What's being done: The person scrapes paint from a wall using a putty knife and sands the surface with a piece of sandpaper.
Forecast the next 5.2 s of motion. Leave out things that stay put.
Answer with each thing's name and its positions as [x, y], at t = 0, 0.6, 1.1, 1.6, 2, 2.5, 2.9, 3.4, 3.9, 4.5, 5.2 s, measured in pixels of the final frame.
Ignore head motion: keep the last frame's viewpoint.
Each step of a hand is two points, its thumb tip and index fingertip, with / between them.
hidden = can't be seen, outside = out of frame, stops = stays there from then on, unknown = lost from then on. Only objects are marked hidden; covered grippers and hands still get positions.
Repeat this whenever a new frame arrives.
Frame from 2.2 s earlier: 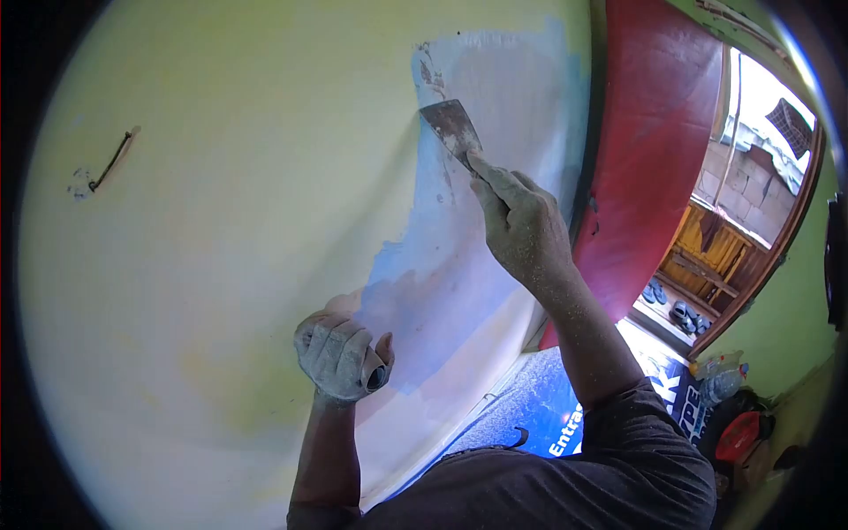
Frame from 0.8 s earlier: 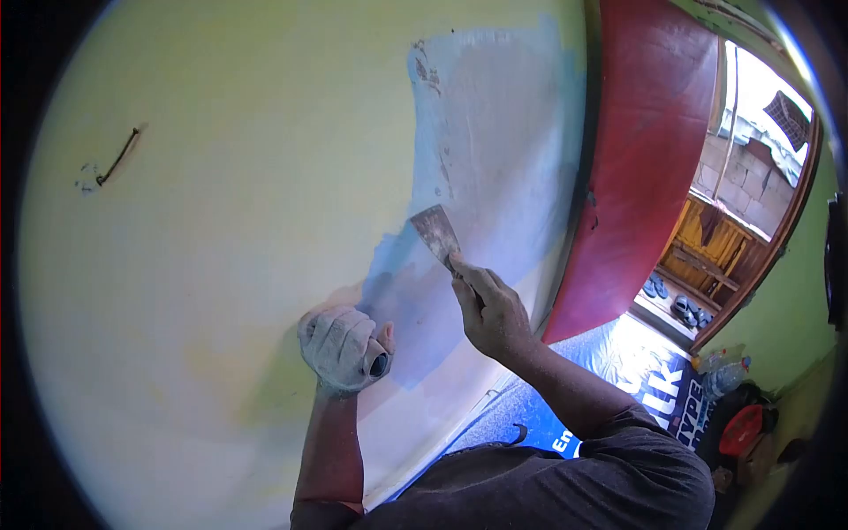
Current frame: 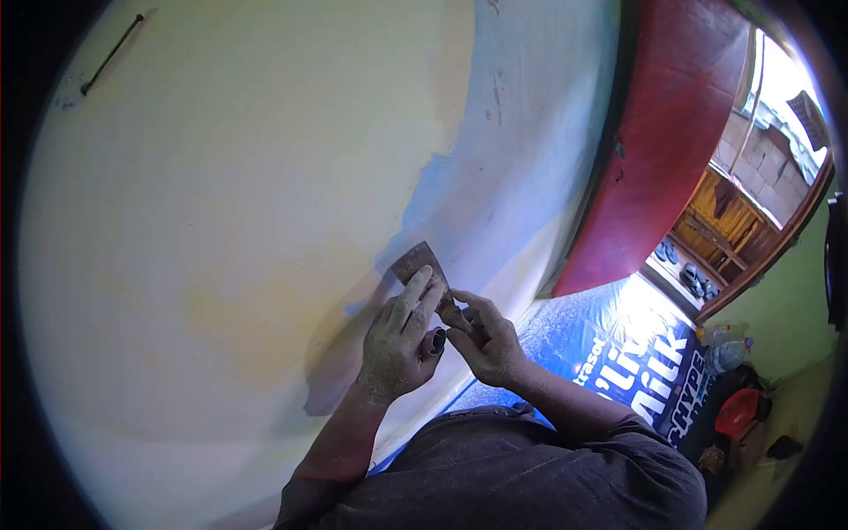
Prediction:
metal putty knife: [431, 282] [422, 278] [420, 271] [420, 275] [421, 276] [419, 274] [421, 275] [421, 279] [416, 271] [421, 281] [420, 282]
folded dark sandpaper: [435, 342] [427, 351] [422, 350] [423, 354] [420, 356] [417, 356] [418, 358] stops
left hand: [436, 329]/[440, 283] [425, 341]/[431, 292] [420, 342]/[423, 288] [418, 347]/[427, 293] [415, 348]/[425, 295] [416, 351]/[420, 294] stops
right hand: [450, 334]/[455, 290] [445, 323]/[443, 281] [442, 319]/[440, 279] [437, 323]/[440, 283] [436, 319]/[438, 280] [438, 324]/[440, 286] stops

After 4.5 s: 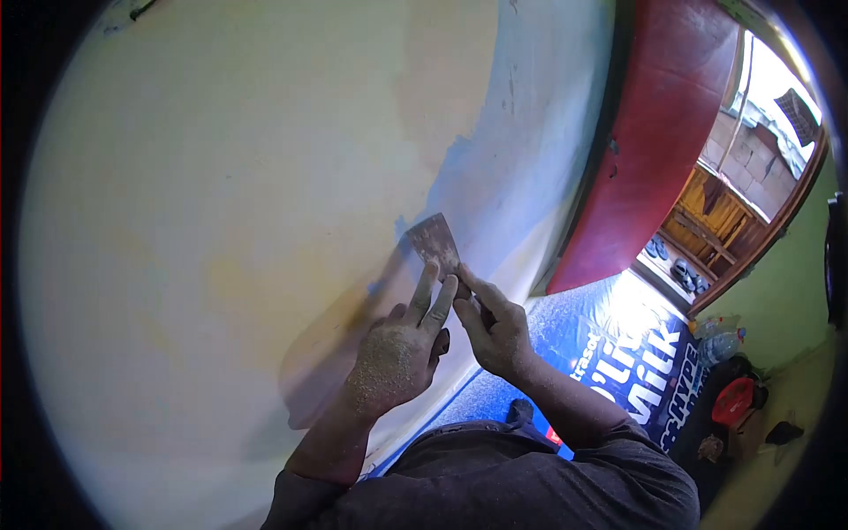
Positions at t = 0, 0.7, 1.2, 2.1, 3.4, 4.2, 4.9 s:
metal putty knife: [445, 257] [445, 258] [443, 243] [446, 249] [448, 250] [452, 252] [450, 241]

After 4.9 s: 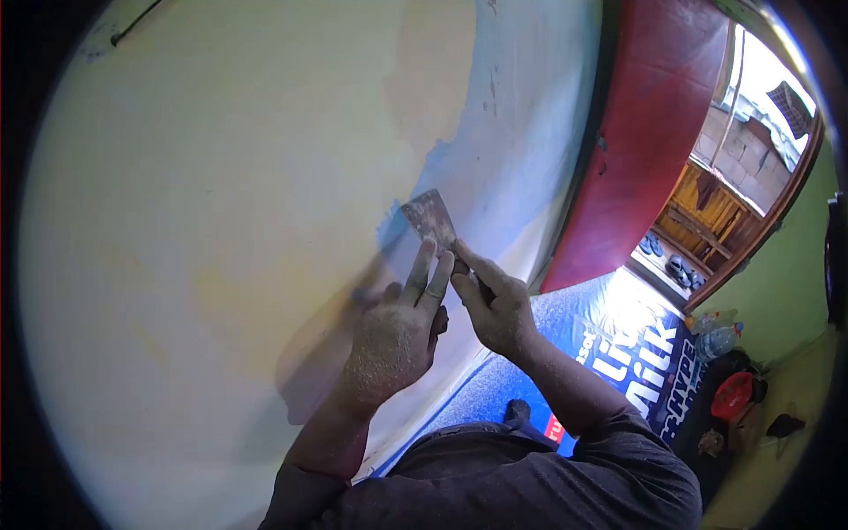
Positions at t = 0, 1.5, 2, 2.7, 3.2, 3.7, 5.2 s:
metal putty knife: [440, 233] [441, 208] [443, 210] [447, 194] [446, 181] [452, 199] [450, 174]
folded dark sandpaper: [441, 321] [445, 304] [446, 303] [447, 287] [455, 275] [453, 287] [457, 268]
left hand: [436, 319]/[443, 252] [439, 304]/[445, 231] [435, 301]/[444, 230] [441, 287]/[448, 215] [447, 275]/[447, 196] [449, 287]/[452, 217] [454, 267]/[447, 193]
right hand: [460, 280]/[461, 245] [461, 261]/[464, 219] [462, 259]/[464, 221] [466, 246]/[469, 207] [466, 230]/[468, 198] [467, 244]/[473, 208] [466, 222]/[469, 190]

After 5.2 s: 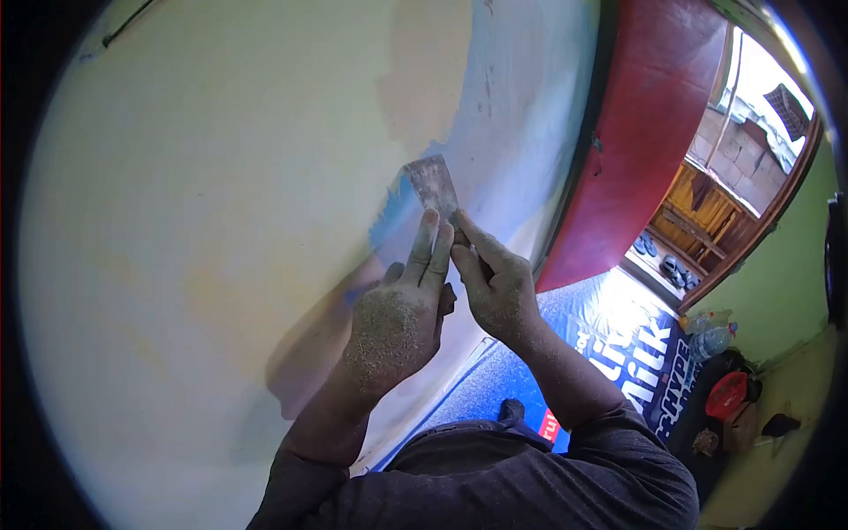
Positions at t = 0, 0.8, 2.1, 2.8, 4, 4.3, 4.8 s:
metal putty knife: [441, 203] [441, 224] [433, 237] [432, 226] [434, 213] [430, 218] [431, 226]
folded dark sandpaper: [448, 299] [445, 314] [439, 312] [436, 307] [436, 294] [430, 305] [433, 311]
left hand: [445, 297]/[438, 225] [434, 305]/[441, 238] [424, 310]/[428, 237] [425, 304]/[425, 233] [426, 295]/[424, 221] [422, 307]/[421, 235] [422, 310]/[422, 237]
right hand: [457, 252]/[461, 218] [461, 273]/[463, 232] [454, 285]/[456, 254] [451, 278]/[457, 241] [454, 269]/[457, 233] [450, 273]/[453, 235] [452, 280]/[453, 241]

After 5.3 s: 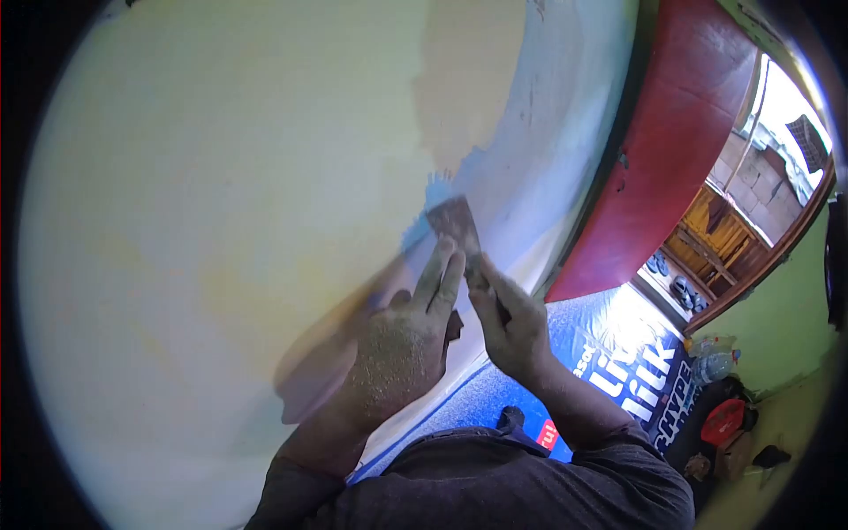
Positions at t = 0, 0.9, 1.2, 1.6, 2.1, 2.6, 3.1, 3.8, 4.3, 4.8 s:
metal putty knife: [462, 238] [464, 206] [463, 208] [462, 197] [461, 234] [456, 203] [453, 207] [454, 225] [450, 258] [446, 246]
folded dark sandpaper: [454, 326] [463, 297] [461, 302] [460, 298] [453, 319] [450, 301] [449, 303] [446, 312] [442, 336] [438, 332]
left hand: [441, 327]/[449, 257] [450, 296]/[453, 220] [450, 302]/[453, 225] [450, 296]/[453, 215] [439, 321]/[449, 252] [439, 304]/[446, 229] [437, 305]/[447, 229] [435, 311]/[442, 238] [428, 334]/[440, 268] [428, 333]/[432, 266]
right hand: [476, 294]/[482, 253] [477, 267]/[486, 226] [477, 274]/[484, 231] [476, 263]/[485, 217] [473, 288]/[479, 248] [470, 270]/[480, 227] [473, 270]/[479, 226] [469, 282]/[476, 241] [463, 304]/[471, 265] [460, 304]/[467, 264]

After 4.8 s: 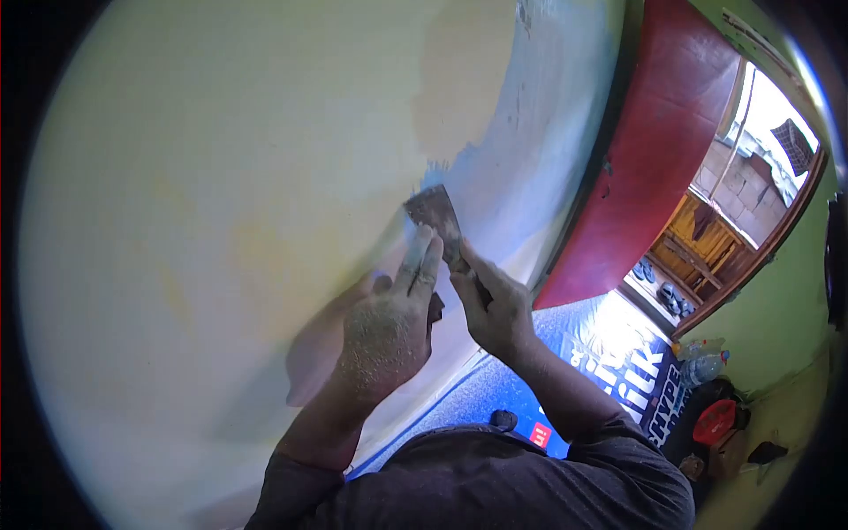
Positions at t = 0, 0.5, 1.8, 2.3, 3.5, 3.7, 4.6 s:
metal putty knife: [444, 228] [446, 244] [448, 233] [450, 241] [449, 245] [447, 229] [452, 228]

